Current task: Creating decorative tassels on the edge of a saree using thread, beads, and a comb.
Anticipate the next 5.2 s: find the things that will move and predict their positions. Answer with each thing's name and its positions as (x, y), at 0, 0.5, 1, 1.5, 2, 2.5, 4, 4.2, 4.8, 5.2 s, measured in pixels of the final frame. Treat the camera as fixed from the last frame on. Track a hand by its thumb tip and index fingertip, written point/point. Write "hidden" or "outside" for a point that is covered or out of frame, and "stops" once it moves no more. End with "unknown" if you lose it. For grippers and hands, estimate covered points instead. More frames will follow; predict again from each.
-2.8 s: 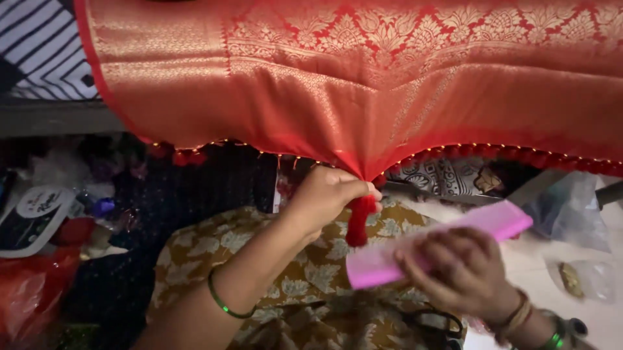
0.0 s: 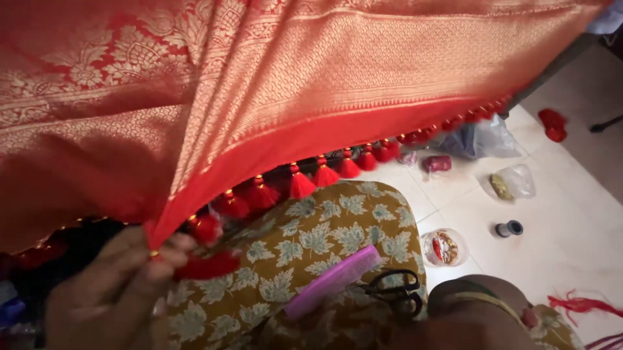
red and gold saree: (263, 92) (240, 94) (193, 100) (194, 103) (206, 105) (203, 101) (200, 98) (207, 88) (217, 75) (228, 80)
red thread bundle: (206, 265) (277, 208) (263, 262) (268, 238) (265, 239) (263, 240) (245, 222) (222, 246) hidden hidden
thin gold thread: hidden hidden (284, 248) (279, 251) (274, 255) (269, 258) (255, 213) (250, 223) hidden hidden
left hand: (180, 261)/(188, 256) (255, 221)/(265, 216) (253, 219)/(264, 210) (257, 224)/(272, 220) (259, 221)/(271, 217) (259, 221)/(270, 214) (239, 229)/(245, 222) (244, 231)/(244, 223) (250, 223)/(252, 222) (256, 234)/(252, 225)

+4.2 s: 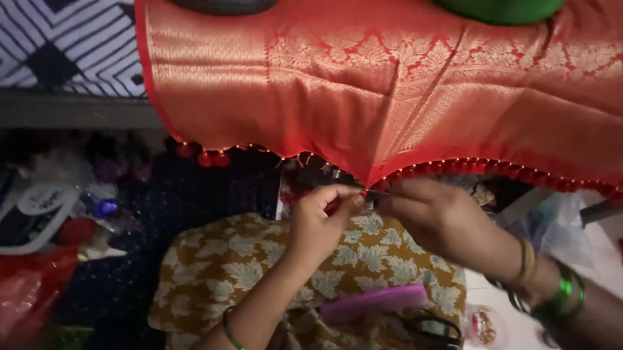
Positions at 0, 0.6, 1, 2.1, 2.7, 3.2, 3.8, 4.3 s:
red and gold saree: (385, 87) (389, 82) (397, 87) (395, 91) (402, 88) (399, 87) (392, 90) (381, 87)
red thread bundle: (336, 204) hidden hidden (374, 218) (379, 212) (378, 206) (382, 197) hidden
left hand: (359, 199)/(358, 194) (359, 197)/(359, 198) (363, 207)/(362, 199) (367, 197)/(361, 194) (370, 188)/(361, 187) (380, 189)/(378, 178) (380, 205)/(377, 202) (381, 210)/(381, 204)
right hand: (395, 219)/(381, 207) (373, 203)/(368, 185) (402, 213)/(380, 201) (386, 198)/(383, 203) (392, 197)/(391, 201) (389, 196)/(390, 195) (392, 198)/(390, 193) (404, 210)/(389, 197)

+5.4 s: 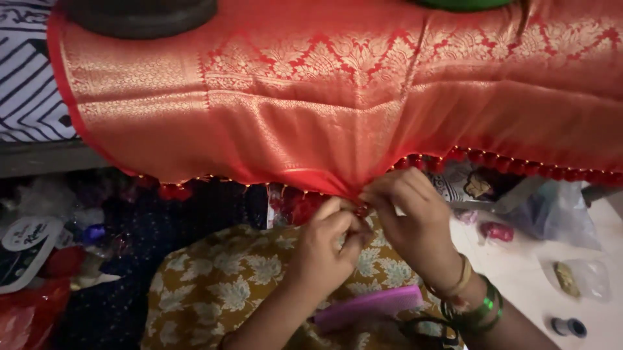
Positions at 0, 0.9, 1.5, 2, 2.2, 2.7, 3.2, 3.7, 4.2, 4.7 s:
black-handled scissors: (421, 332) (421, 332) (421, 332) (421, 332) (421, 332) (421, 332) (421, 332) (423, 335) (425, 336) (448, 331)
red and gold saree: (358, 95) (357, 98) (360, 97) (358, 94) (358, 96) (361, 91) (364, 93) (350, 87) (362, 96) (345, 101)
red thread bundle: hidden (356, 226) (355, 243) (353, 235) (355, 250) (358, 236) (361, 222) (357, 209) (361, 195) (345, 196)
thin gold thread: hidden (360, 215) (369, 219) (371, 218) (372, 218) (374, 217) (366, 210) (357, 206) (348, 203) (341, 199)
left hand: (361, 237)/(359, 232) (348, 219)/(345, 220) (363, 224)/(361, 223) (350, 213)/(350, 212) (348, 214)/(342, 215) (362, 219)/(359, 216) (343, 206)/(345, 206) (351, 224)/(351, 221) (360, 208)/(354, 211) (332, 201)/(329, 205)
right hand: (374, 198)/(375, 193) (386, 226)/(371, 212) (388, 232)/(379, 212) (369, 214)/(372, 190) (366, 221)/(357, 205) (379, 226)/(371, 209) (388, 209)/(396, 209) (370, 245)/(364, 238) outside/(422, 342) outside/(457, 349)

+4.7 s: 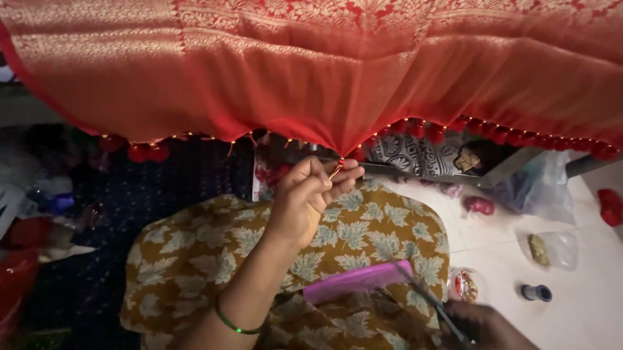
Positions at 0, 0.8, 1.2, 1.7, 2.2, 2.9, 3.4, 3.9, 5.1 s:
black-handled scissors: (435, 306) (447, 245) (444, 218) (399, 190) (407, 253) (403, 270) (401, 282) stops
red and gold saree: (341, 66) (335, 49) (342, 47) (341, 51) (337, 71) stops
red thread bundle: (339, 170) (334, 181) (332, 186) (335, 179) (310, 205) (279, 236) (323, 218) (392, 190) (326, 235)
left hand: (324, 176)/(322, 180) (335, 151)/(337, 139) (340, 166)/(347, 166) (331, 178)/(334, 182) (301, 216)/(308, 218) (264, 226)/(275, 225) (349, 212)/(349, 190) (326, 214)/(326, 213) (286, 224)/(285, 207)
right hand: (446, 341)/(442, 323) (465, 286)/(465, 277) (453, 271)/(466, 240) (417, 240)/(428, 208) (437, 286)/(431, 271) (300, 234)/(292, 218) (372, 194)/(375, 183) (454, 170)/(459, 165) (466, 212)/(471, 207)

